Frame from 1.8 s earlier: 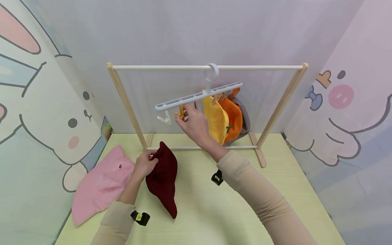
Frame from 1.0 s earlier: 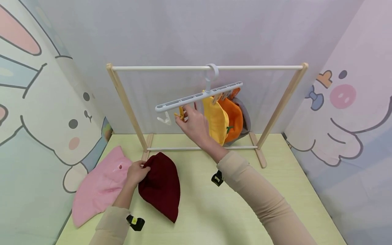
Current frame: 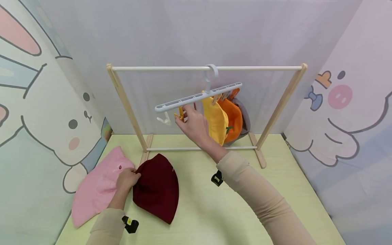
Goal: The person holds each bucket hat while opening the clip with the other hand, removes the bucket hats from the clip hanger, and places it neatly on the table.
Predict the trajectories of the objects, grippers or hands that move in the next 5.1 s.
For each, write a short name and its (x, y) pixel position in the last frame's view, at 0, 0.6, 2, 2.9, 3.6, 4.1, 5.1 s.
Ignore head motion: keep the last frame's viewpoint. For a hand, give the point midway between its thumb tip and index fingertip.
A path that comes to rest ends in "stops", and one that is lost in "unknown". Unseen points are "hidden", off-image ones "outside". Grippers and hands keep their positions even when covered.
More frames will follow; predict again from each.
left hand: (135, 176) (132, 179) (132, 181) (135, 168) (145, 161) (153, 160) (166, 159)
right hand: (178, 114) (178, 114) (175, 112) (173, 109) (172, 108) (175, 108) (202, 108)

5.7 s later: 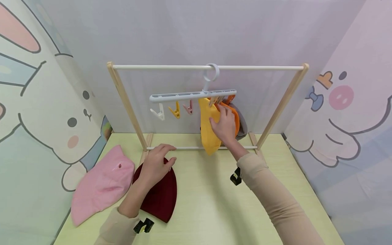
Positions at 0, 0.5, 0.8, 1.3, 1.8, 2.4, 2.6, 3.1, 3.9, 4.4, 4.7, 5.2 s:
yellow bucket hat: (209, 127) (209, 127) (209, 126) (211, 126) (212, 128) (217, 129) (217, 130) (215, 134) (213, 140) (210, 144) (209, 146) (208, 148)
left hand: (174, 156) (182, 148) (186, 143) (193, 141) (197, 141) (199, 139) (198, 138) (208, 131) (213, 115) (214, 108) (210, 108) (208, 108)
right hand: (214, 111) (217, 114) (218, 117) (221, 118) (225, 116) (228, 117) (227, 119) (225, 122) (222, 126) (220, 129) (218, 130) (214, 131)

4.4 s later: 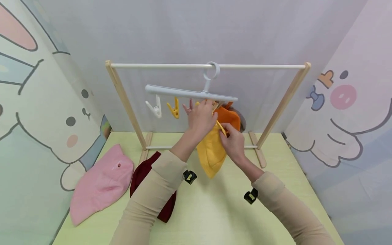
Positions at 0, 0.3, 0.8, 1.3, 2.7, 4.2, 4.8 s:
yellow bucket hat: (212, 146) (211, 148) (209, 150) (207, 154) (207, 155) (207, 156) (204, 167)
right hand: (221, 129) (219, 129) (215, 131) (212, 133) (209, 137) (212, 137) (207, 146)

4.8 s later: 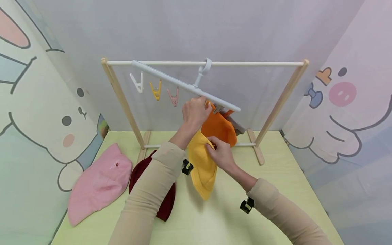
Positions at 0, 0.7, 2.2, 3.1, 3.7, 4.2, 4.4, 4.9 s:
yellow bucket hat: (202, 165) (200, 178) (199, 182) stops
right hand: (205, 144) (200, 159) (209, 163) (210, 165) (214, 161) (213, 157) (213, 155) (221, 141)

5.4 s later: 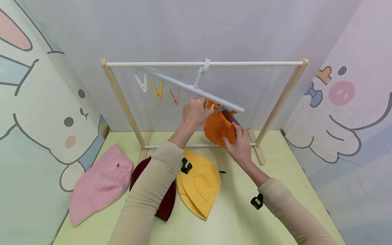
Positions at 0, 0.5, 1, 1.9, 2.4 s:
orange bucket hat: (219, 129) (218, 128) (216, 130) (222, 140) (224, 145)
right hand: (229, 131) (228, 129) (227, 129) (237, 129) (236, 133)

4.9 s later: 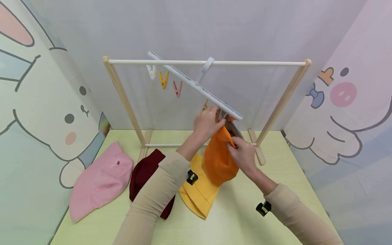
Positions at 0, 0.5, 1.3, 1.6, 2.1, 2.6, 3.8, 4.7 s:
orange bucket hat: (220, 157) (219, 159) (219, 160) (221, 160) (223, 166) (229, 171) (236, 174) (239, 175)
pale blue clip hanger: (196, 86) (198, 86) (198, 86) (198, 86) (196, 87) (195, 91) (189, 92) (190, 92)
left hand: (221, 116) (222, 116) (220, 115) (220, 115) (220, 114) (222, 114) (224, 110) (226, 109)
right hand: (229, 143) (225, 146) (225, 147) (227, 147) (229, 150) (233, 152) (243, 156) (249, 157)

